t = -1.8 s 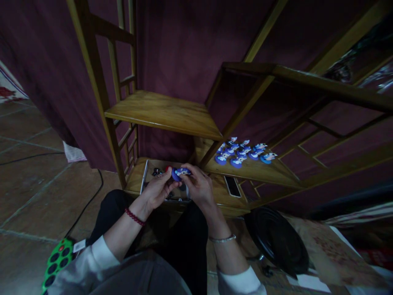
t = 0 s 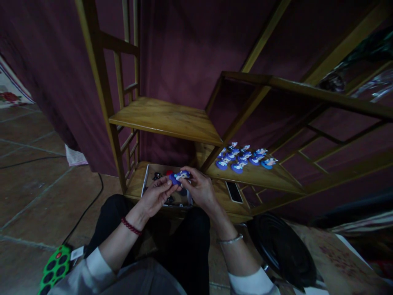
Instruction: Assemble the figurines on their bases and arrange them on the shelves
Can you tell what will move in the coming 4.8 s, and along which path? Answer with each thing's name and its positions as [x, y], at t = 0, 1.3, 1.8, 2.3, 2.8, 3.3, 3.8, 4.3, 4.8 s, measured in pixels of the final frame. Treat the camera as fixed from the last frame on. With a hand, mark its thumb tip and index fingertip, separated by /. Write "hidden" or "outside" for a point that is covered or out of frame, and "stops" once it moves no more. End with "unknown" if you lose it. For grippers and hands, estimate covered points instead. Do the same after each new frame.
purple and white duck figurine on purple base: [179, 177] [179, 181] [179, 178] [180, 175] [180, 175] [180, 171] [178, 170] [176, 169] [175, 169]
left hand: [172, 182]/[173, 179] [175, 184]/[176, 186] [176, 183]/[177, 180] [177, 180]/[178, 175] [176, 180]/[178, 177] [176, 177]/[179, 173] [173, 175]/[177, 171] [173, 176]/[175, 170] [172, 176]/[173, 170]
right hand: [181, 179]/[179, 170] [179, 182]/[175, 175] [180, 179]/[177, 172] [180, 176]/[179, 170] [181, 176]/[178, 170] [182, 173]/[176, 161] [180, 170]/[174, 162] [179, 169]/[172, 161] [177, 169]/[171, 162]

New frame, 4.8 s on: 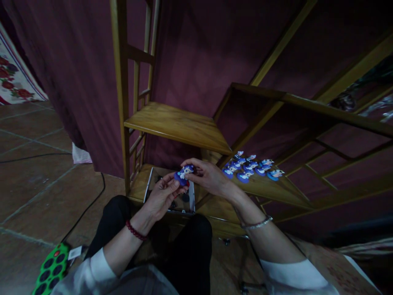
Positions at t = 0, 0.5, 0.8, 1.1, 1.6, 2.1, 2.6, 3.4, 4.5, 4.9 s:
purple and white duck figurine on purple base: [184, 175] [183, 174] [185, 174] [184, 175] [187, 174] [187, 178] [184, 183] [174, 186] [181, 177] [182, 175]
left hand: [181, 181]/[181, 175] [180, 182]/[179, 173] [179, 181]/[180, 172] [180, 182]/[180, 173] [182, 182]/[183, 172] [184, 185]/[184, 177] [182, 189]/[183, 183] [173, 189]/[174, 187] [175, 180]/[178, 178] [177, 180]/[179, 174]
right hand: [186, 174]/[180, 167] [186, 173]/[181, 166] [187, 174]/[182, 167] [187, 175]/[182, 169] [189, 176]/[185, 170] [188, 178]/[184, 173] [185, 183]/[180, 180] [175, 186]/[171, 182] [183, 180]/[180, 168] [183, 178]/[183, 167]

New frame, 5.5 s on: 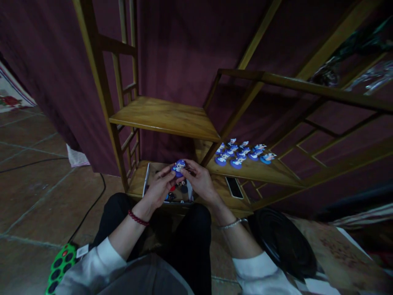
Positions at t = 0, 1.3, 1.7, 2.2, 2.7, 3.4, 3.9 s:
purple and white duck figurine on purple base: [179, 168] [193, 173] [199, 176] [211, 178] [215, 178] [232, 183] [247, 184]
left hand: [177, 172]/[178, 164] [197, 181]/[198, 174] [201, 182]/[201, 173] [213, 185]/[212, 177] [219, 184]/[218, 176] [234, 190]/[232, 180] [245, 192]/[245, 181]
right hand: [181, 170]/[179, 161] [194, 174]/[191, 165] [201, 178]/[198, 166] [213, 179]/[210, 167] [219, 185]/[218, 169] [232, 192]/[230, 179] [246, 194]/[245, 182]

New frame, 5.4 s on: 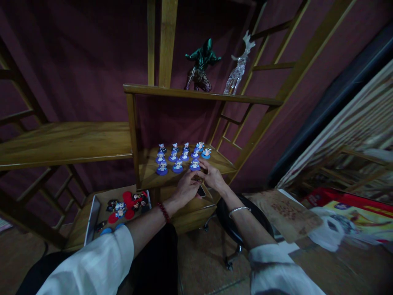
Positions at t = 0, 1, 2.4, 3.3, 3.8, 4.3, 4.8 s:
left hand: [200, 184]/[203, 173] [199, 184]/[202, 175] [194, 187]/[200, 175] [193, 187]/[200, 174] [190, 192]/[195, 176] [183, 204]/[193, 188] [181, 204]/[189, 197]
right hand: [195, 172]/[196, 160] [194, 170]/[193, 158] [194, 170]/[194, 158] [196, 169]/[195, 157] [199, 171]/[200, 159] [198, 180]/[199, 172] [187, 190]/[189, 178]

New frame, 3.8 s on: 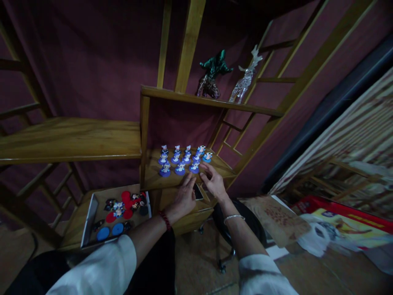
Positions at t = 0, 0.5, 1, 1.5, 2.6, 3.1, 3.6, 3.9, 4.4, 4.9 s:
left hand: [191, 194]/[197, 178] [185, 206]/[195, 190] [184, 205]/[191, 199] [163, 217]/[173, 201] [110, 229]/[113, 224] [105, 231]/[110, 227] stops
right hand: [202, 174]/[202, 162] [200, 182]/[201, 175] [189, 192]/[191, 180] [162, 212]/[164, 200] [118, 225]/[115, 218] [120, 213]/[118, 208] [119, 207]/[117, 203] [118, 207]/[118, 202] [117, 206]/[117, 202] [122, 208]/[124, 202]

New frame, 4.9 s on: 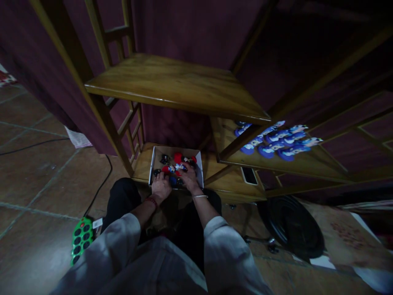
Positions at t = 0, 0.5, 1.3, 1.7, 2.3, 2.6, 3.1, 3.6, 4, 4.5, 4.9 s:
blue and white duck figurine: [181, 168] [187, 172] [190, 177] [187, 178] [182, 182] [182, 181] [182, 180] [184, 177] stops
left hand: [167, 182]/[168, 179] [159, 182]/[163, 178] [160, 182]/[161, 181] [170, 183]/[169, 181] [171, 184]/[169, 178] [171, 184]/[170, 180] [174, 181]/[175, 178] [177, 180]/[179, 175] [180, 180]/[179, 176] [177, 179]/[177, 176] [176, 179]/[176, 176]
right hand: [180, 168]/[180, 163] [186, 175]/[187, 170] [191, 180]/[190, 173] [188, 180]/[187, 172] [184, 185]/[183, 176] [183, 184]/[181, 176] [184, 183]/[183, 174] [185, 180]/[185, 173] stops

